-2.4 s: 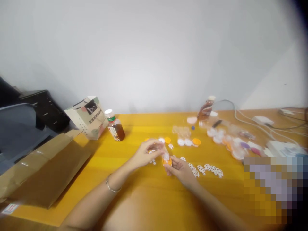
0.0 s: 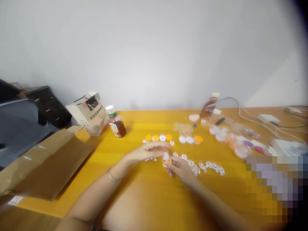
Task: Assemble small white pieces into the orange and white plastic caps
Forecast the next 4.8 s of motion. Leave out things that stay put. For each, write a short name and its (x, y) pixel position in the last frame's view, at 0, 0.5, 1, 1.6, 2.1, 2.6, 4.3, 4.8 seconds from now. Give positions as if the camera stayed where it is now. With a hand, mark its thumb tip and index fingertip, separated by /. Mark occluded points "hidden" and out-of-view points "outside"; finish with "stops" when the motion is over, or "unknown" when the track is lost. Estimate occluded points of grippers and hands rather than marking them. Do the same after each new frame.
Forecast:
orange cap with white insert: (167, 161) (167, 161) (166, 162) (166, 163) (168, 160) (168, 157) (222, 138) (221, 140)
clear plastic lid: (166, 155) (165, 155) (165, 157) (164, 157) (166, 154) (166, 152) (222, 132) hidden
left hand: (165, 155)/(170, 149) (164, 155)/(169, 147) (163, 156)/(167, 149) (163, 158)/(165, 155) (165, 154)/(167, 151) (169, 161)/(169, 159) (170, 220)/(179, 185) (172, 219)/(181, 188)
right hand: (165, 162)/(167, 167) (164, 162)/(166, 167) (163, 163)/(165, 167) (163, 164)/(165, 168) (166, 161)/(166, 164) (171, 157)/(167, 164) (209, 135)/(216, 135) unknown

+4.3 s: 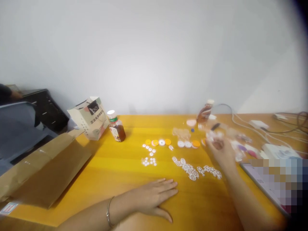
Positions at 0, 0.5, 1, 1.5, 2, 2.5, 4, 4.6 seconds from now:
orange plastic cap: (148, 142) (148, 142) (148, 142) (148, 142) (148, 142) (148, 142) (164, 171) (163, 170)
left hand: (171, 225)/(179, 189) (173, 224)/(181, 192) (173, 223)/(181, 193) (155, 160)/(158, 158) (157, 157)/(158, 158) (166, 171)/(167, 169) (165, 174)/(167, 169) (153, 157)/(155, 155)

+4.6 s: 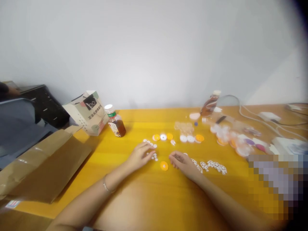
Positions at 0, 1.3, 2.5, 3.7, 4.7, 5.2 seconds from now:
orange plastic cap: (164, 166) (165, 167) (165, 166) (165, 161) (166, 158) (166, 156)
left hand: (154, 153)/(156, 151) (163, 165)/(164, 166) (163, 162)/(165, 164) (159, 169)/(165, 164) (161, 158)/(164, 156) (147, 154)/(149, 153)
right hand: (169, 156)/(171, 160) (166, 170)/(166, 166) (165, 169)/(166, 167) (166, 166)/(165, 169) (166, 161)/(165, 157) (167, 158)/(167, 154)

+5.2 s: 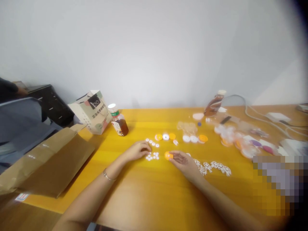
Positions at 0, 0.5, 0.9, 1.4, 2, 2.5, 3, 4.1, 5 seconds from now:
left hand: (150, 153)/(152, 153) (150, 153)/(151, 152) (153, 154)/(154, 154) (166, 158)/(165, 157) (165, 158)/(164, 152) (169, 159)/(164, 153) (156, 154)/(157, 155) (159, 157)/(159, 156) (161, 152)/(161, 152)

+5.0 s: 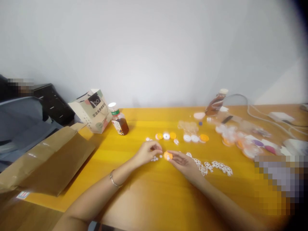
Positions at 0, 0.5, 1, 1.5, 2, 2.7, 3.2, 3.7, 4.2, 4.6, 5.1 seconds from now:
orange plastic cap: (168, 155) (167, 158) (167, 158) (167, 157) (167, 158) (168, 157) (164, 165) (163, 167) (162, 169) (163, 165) (164, 166)
small white plastic piece: (161, 156) (165, 159) (166, 159) (167, 158) (166, 158) (167, 157) (164, 165) (163, 168) (162, 169) (164, 166) (164, 167)
left hand: (161, 151)/(161, 151) (165, 154)/(167, 156) (166, 155)/(168, 155) (164, 150)/(164, 150) (167, 154)/(166, 154) (165, 152)/(166, 150) (163, 161)/(168, 162) (161, 163)/(167, 167) (160, 163)/(165, 164) stops
right hand: (169, 159)/(168, 153) (168, 163)/(165, 153) (168, 163)/(164, 153) (169, 162)/(166, 151) (168, 163)/(165, 151) (169, 161)/(167, 152) (166, 168)/(163, 160) (165, 170)/(160, 164) (164, 171)/(159, 165) (166, 168)/(162, 160) (166, 169)/(162, 161)

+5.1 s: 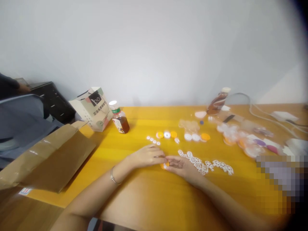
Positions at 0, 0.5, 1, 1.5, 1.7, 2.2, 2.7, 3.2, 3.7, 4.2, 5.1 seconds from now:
orange plastic cap: (165, 165) (165, 163) (166, 162) (167, 161) (167, 159) (166, 160) (166, 159) (169, 157) (176, 150) (180, 147) (175, 151)
small white plastic piece: (165, 166) (165, 164) (166, 163) (166, 162) (167, 160) (166, 160) (166, 160) (168, 158) (176, 151) (179, 148) hidden
white plastic cap: (188, 137) (188, 137) (188, 137) (188, 137) (188, 137) (188, 137) (188, 137) (188, 137) (188, 137) (170, 136) (170, 150)
left hand: (160, 159)/(166, 161) (159, 157)/(166, 160) (161, 160)/(165, 160) (161, 159)/(166, 160) (163, 154)/(166, 152) (166, 157)/(165, 154) (167, 156)/(165, 154) (168, 153)/(168, 151) (188, 140)/(188, 138) (169, 135)/(169, 133) (170, 154)/(172, 146)
right hand: (167, 168)/(163, 160) (168, 166)/(164, 158) (168, 165)/(164, 157) (168, 165)/(165, 156) (169, 164)/(166, 155) (168, 164)/(165, 155) (168, 164)/(165, 155) (171, 162)/(167, 153) (178, 155)/(176, 145) (181, 152)/(180, 142) (175, 156)/(174, 147)

